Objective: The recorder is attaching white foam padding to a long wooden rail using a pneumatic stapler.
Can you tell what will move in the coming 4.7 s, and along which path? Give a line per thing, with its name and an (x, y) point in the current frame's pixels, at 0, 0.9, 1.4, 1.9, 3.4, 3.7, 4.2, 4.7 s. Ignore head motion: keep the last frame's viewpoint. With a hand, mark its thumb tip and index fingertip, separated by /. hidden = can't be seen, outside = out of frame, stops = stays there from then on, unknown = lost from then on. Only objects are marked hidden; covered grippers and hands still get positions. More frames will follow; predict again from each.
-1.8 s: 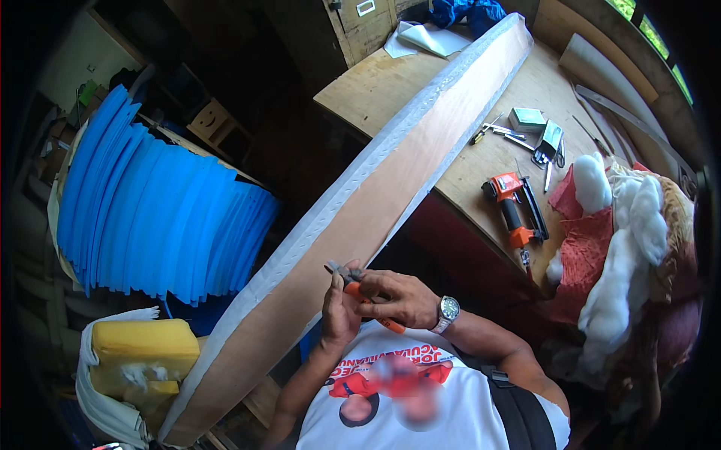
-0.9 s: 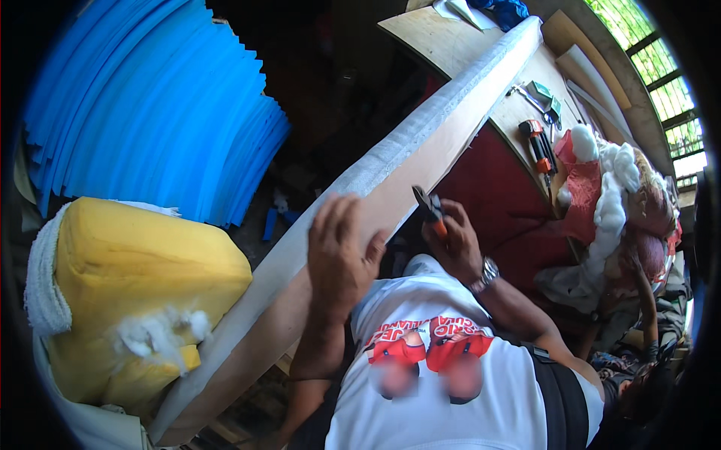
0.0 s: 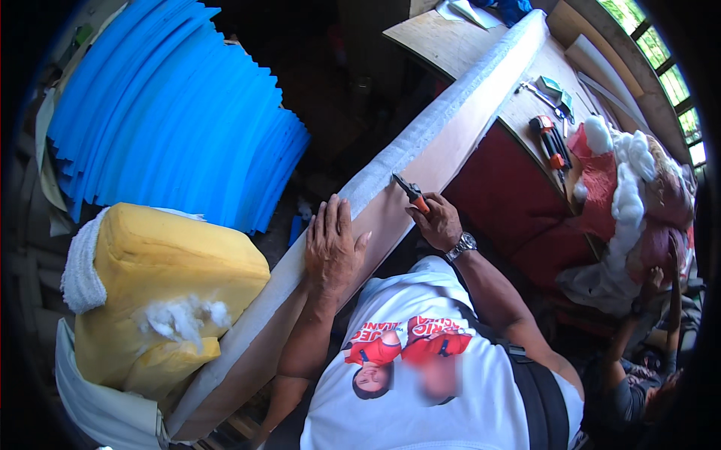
long wooden rail with white padding: (372, 202) (455, 129) (474, 101) (471, 102) (521, 89) (526, 84) (502, 92) (507, 92)
orange-handled pliers: (412, 195) (517, 158) (535, 101) stops
left hand: (363, 235)/(344, 201) (396, 146)/(380, 152) (447, 106)/(433, 119) (462, 70)/(463, 76) (529, 46)/(524, 50) (539, 57)/(535, 47) (518, 46)/(518, 55) (529, 43)/(532, 51)
right hand: (410, 214)/(416, 206) (533, 153)/(540, 150) (538, 88)/(546, 83) (500, 94)/(497, 92) (521, 67)/(534, 71) (521, 68)/(534, 71) unknown

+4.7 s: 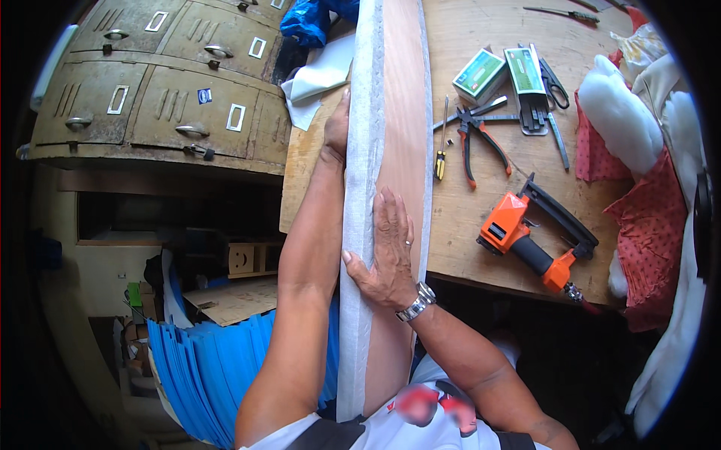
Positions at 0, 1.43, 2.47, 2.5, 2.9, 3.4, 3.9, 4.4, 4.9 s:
long wooden rail with white padding: (381, 276) (395, 298) (391, 291) (392, 291) (390, 291) (393, 292) (363, 312) (331, 325) (323, 312)
orange pneumatic stapler: (534, 236) (538, 217) (456, 143) (456, 144) (453, 148) (449, 153) (537, 195) (548, 206) (548, 206)
left hand: (349, 91)/(374, 84) (398, 160)/(353, 136) (393, 155)/(353, 132) (392, 155)/(353, 132) (394, 160)/(353, 131) (407, 163)/(357, 130) (405, 311)/(373, 258) (355, 369)/(327, 338) (337, 355)/(320, 325)

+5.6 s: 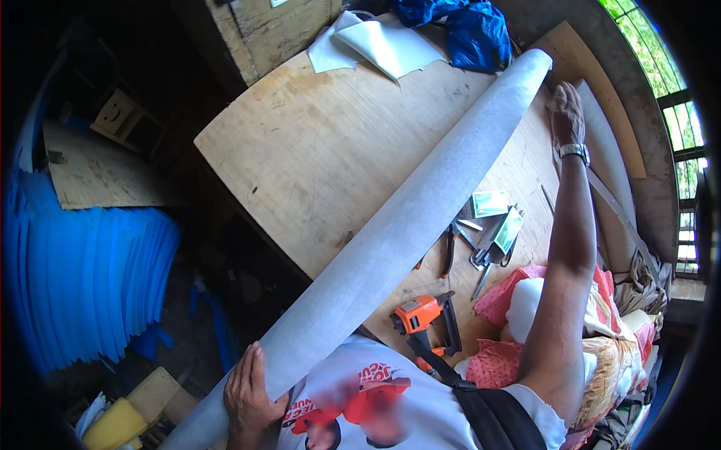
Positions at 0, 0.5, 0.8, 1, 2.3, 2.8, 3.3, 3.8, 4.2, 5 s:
long wooden rail with white padding: (332, 304) (326, 302) (282, 348) (252, 394) (221, 428) outside outside outside outside outside
left hand: (280, 389)/(257, 349) (279, 374)/(258, 333) (271, 390)/(242, 357) (258, 420)/(227, 388) (179, 416)/(204, 416) outside/(188, 437) outside outside outside (171, 447)/(199, 449)
right hand: (564, 91)/(569, 86) (521, 85)/(516, 72) (385, 238)/(376, 211) (270, 388)/(254, 363) outside outside outside outside outside outside

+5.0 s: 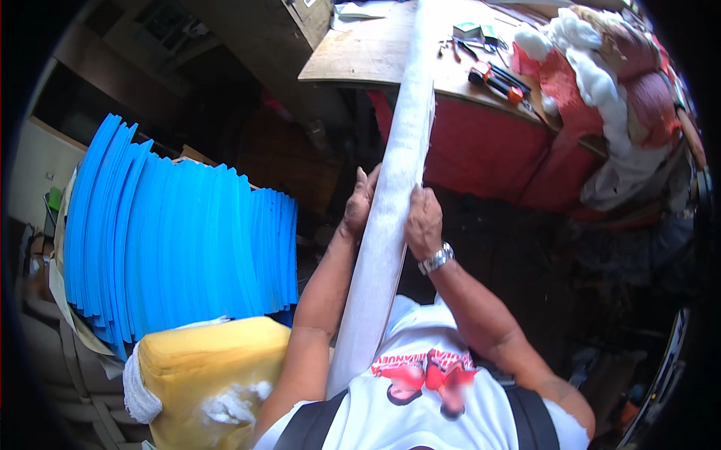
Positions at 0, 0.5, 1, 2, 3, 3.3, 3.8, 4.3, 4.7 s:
long wooden rail with white padding: (394, 197) (397, 163) (401, 171) (405, 171) (406, 168) (410, 163) (417, 170) (421, 146) (410, 149)
left hand: (358, 169)/(395, 161) (382, 106)/(396, 100) (405, 175)/(396, 140) (390, 118)/(397, 112) (392, 90)/(392, 89) (412, 107)/(408, 96) (423, 162)/(420, 131) (411, 174)/(404, 133) (404, 183)/(392, 140)
right hand: (418, 186)/(411, 200) (410, 181)/(405, 197) (413, 188)/(407, 204) (420, 190)/(413, 204) (424, 166)/(411, 182) (415, 169)/(411, 190) (418, 175)/(413, 192) (485, 82)/(490, 73) (481, 80)/(483, 71)

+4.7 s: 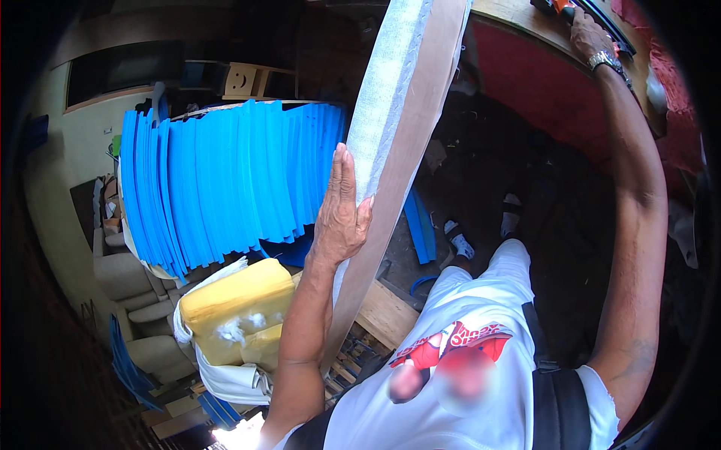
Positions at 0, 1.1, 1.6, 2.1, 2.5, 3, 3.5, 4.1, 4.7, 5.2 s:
long wooden rail with white padding: (381, 157) (376, 218) (373, 223) (371, 222) (364, 209) (385, 129) (446, 102) (461, 78) (441, 97) (427, 103)
orange pneumatic stapler: (580, 16) (433, 218) (422, 227) (419, 235) (527, 193) (576, 54) (586, 31) stops
left hand: (364, 204)/(344, 158) (373, 201)/(372, 162) (370, 202)/(371, 165) (381, 207)/(367, 158) (363, 204)/(311, 178) (370, 204)/(332, 168) (377, 203)/(374, 180) (370, 194)/(389, 197) (415, 261)/(375, 251) (380, 277)/(366, 259)
right hand: (564, 23)/(568, 9) (421, 237)/(427, 218) (410, 249)/(420, 230) (406, 259)/(413, 240) (497, 244)/(525, 207) (582, 74)/(571, 42) (520, 15)/(503, 12) (534, 26)/(526, 37) (487, 61)/(441, 62) (470, 97)/(454, 112)

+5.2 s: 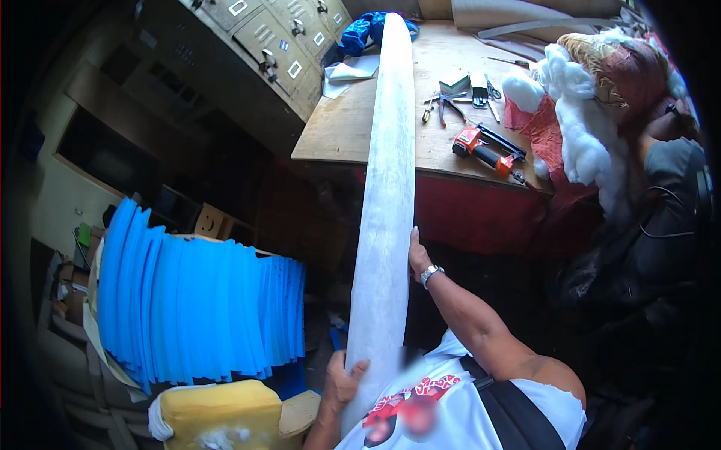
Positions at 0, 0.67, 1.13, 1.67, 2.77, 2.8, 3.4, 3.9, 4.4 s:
long wooden rail with white padding: (385, 231) (363, 316) (365, 316) (377, 271) (374, 277) (376, 277) (375, 273) (376, 272) (383, 253)
left hand: (370, 361)/(352, 355) (354, 354)/(350, 348) (336, 276)/(360, 275) (344, 258)/(354, 263) (344, 259)/(365, 258) (343, 258)/(365, 257) (344, 261)/(365, 259) (341, 244)/(367, 247) (358, 247)/(372, 241)
right hand: (413, 223)/(402, 241) (360, 315)/(363, 285) (358, 385)/(346, 369) (418, 279)/(402, 283) (383, 269)/(401, 245) (374, 278)/(398, 248) (370, 265)/(396, 219) (339, 319)/(354, 271) (371, 247)/(357, 229)

